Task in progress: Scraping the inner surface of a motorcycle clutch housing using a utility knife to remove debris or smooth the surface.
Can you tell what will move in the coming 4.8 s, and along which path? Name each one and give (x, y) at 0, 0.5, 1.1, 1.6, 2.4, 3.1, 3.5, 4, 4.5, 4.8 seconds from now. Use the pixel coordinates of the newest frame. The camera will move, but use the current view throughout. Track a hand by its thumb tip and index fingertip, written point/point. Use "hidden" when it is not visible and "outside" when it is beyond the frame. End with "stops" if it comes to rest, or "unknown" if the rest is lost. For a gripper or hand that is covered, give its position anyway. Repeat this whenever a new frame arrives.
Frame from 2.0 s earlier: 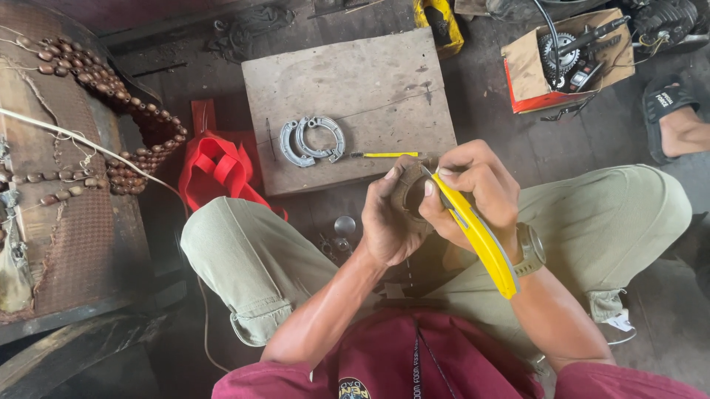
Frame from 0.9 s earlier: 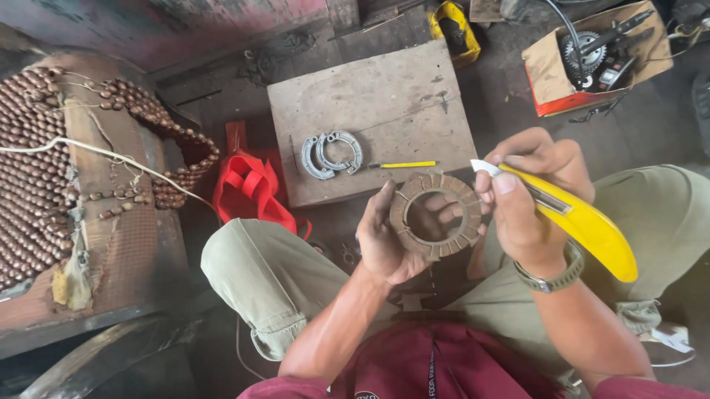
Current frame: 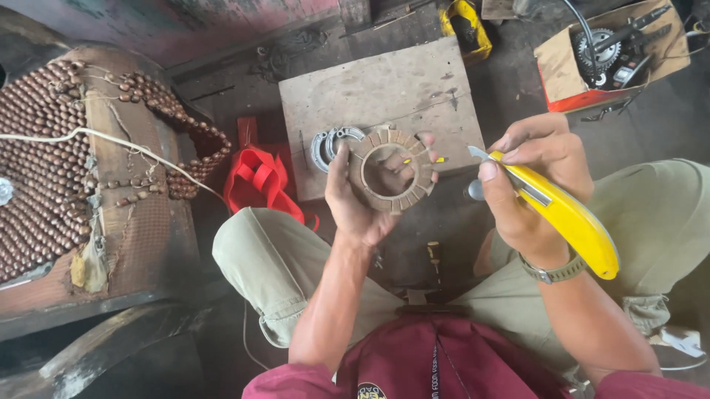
yellow utility knife: (552, 207) (516, 215) (484, 225) (490, 225) (491, 229) (495, 228) (497, 233) (534, 203) (532, 214) (497, 218)
brown grooved clutch ring: (389, 171) (421, 194) (419, 197) (425, 203) (425, 205) (427, 209) (427, 210) (431, 204) stops
left hand: (361, 162)/(397, 133) (374, 164)/(418, 156) (374, 167)/(415, 165) (383, 173)/(421, 168) (382, 175)/(425, 169) (382, 176)/(431, 174) (381, 174)/(435, 172) (386, 173)/(427, 170) (386, 170)/(444, 168) (385, 168)/(433, 160)
right hand: (486, 167)/(518, 155) (452, 189)/(475, 164) (425, 199)/(442, 179) (429, 195)/(447, 178) (428, 195)/(448, 183) (432, 198)/(451, 185) (433, 197)/(452, 187) (458, 183)/(480, 166) (461, 186)/(488, 165) (440, 193)/(462, 174)

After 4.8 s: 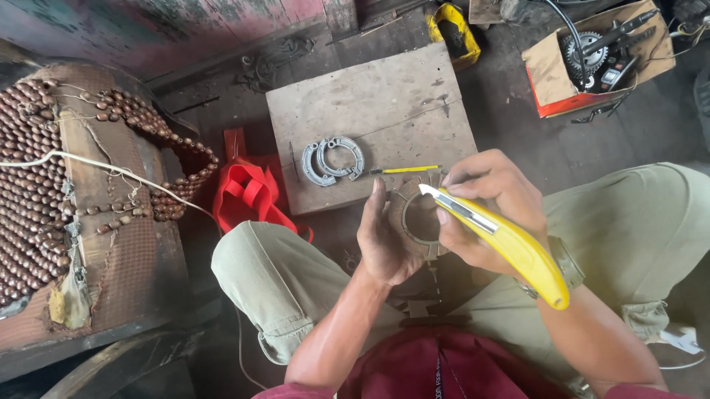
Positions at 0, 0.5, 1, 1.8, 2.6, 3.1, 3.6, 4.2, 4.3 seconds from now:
yellow utility knife: (501, 235) (522, 210) (503, 196) (491, 228) (483, 228) (488, 226) (487, 197) (506, 186) (506, 186)
brown grooved clutch ring: (427, 218) (438, 208) (429, 206) (417, 201) (417, 203) (418, 203) (427, 208) (436, 201) (439, 203)
left hand: (379, 184)/(429, 173) (410, 189)/(424, 184) (385, 180)/(412, 185) (408, 196)/(409, 186) (411, 193)/(418, 190) (411, 195)/(418, 189) (372, 169)/(408, 178) (355, 166)/(408, 153) (357, 165)/(405, 150)
right hand: (439, 209)/(461, 190) (465, 177)/(488, 157) (451, 169)/(475, 151) (433, 198)/(454, 185) (427, 198)/(441, 184) (430, 199)/(448, 182) (441, 164)/(466, 150) (454, 157)/(479, 140) (457, 157)/(482, 141)

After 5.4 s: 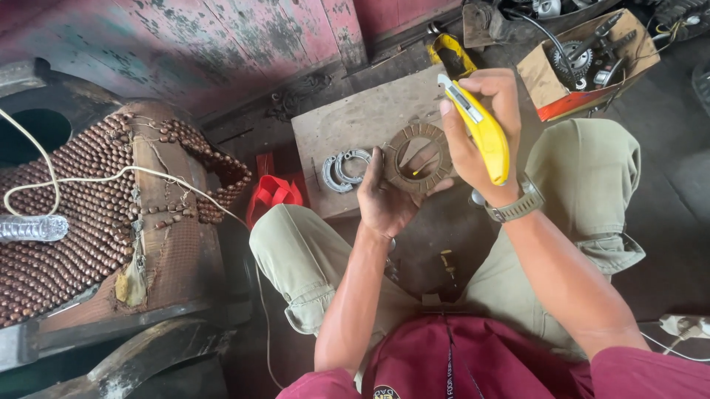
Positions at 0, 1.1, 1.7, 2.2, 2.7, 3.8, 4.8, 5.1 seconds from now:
yellow utility knife: (480, 127) (461, 169) (439, 165) (441, 167) (447, 172) (437, 175) (429, 167) (427, 168)
brown grooved clutch ring: (418, 158) (412, 167) (406, 160) (415, 158) (423, 164) (413, 155) (404, 155) (408, 159)
left hand: (374, 150)/(414, 131) (369, 158)/(408, 144) (364, 152)/(404, 141) (371, 156)/(409, 150) (383, 160)/(415, 153) (374, 153)/(410, 142) (371, 145)/(413, 126) (372, 153)/(411, 138)
right hand: (446, 107)/(464, 86) (410, 149)/(426, 130) (400, 155)/(411, 138) (406, 155)/(414, 142) (413, 158)/(424, 145) (408, 160)/(416, 148) (398, 149)/(409, 139) (401, 148)/(410, 141)

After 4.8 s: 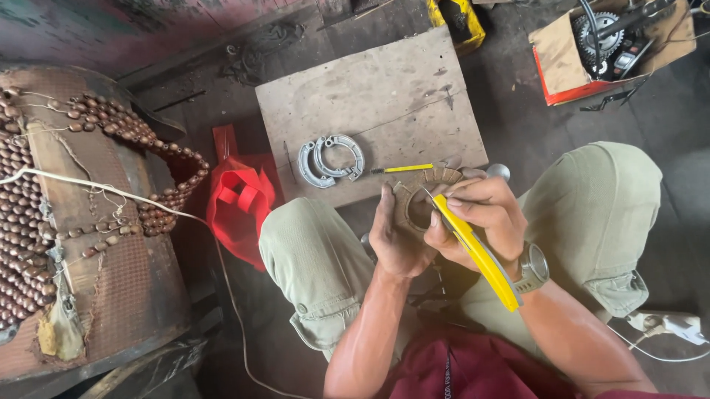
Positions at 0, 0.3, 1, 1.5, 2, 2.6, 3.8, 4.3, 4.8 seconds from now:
yellow utility knife: (476, 248) (469, 243) (465, 245) (462, 244) (464, 244) (469, 245) (466, 244) (468, 246) (470, 249)
left hand: (384, 185)/(445, 166) (380, 186)/(435, 173) (381, 188)/(429, 174) (383, 189)/(429, 174) (383, 191)/(434, 173) (388, 195)/(428, 176) (390, 191)/(433, 181) (385, 191)/(426, 201) (379, 193)/(428, 196)

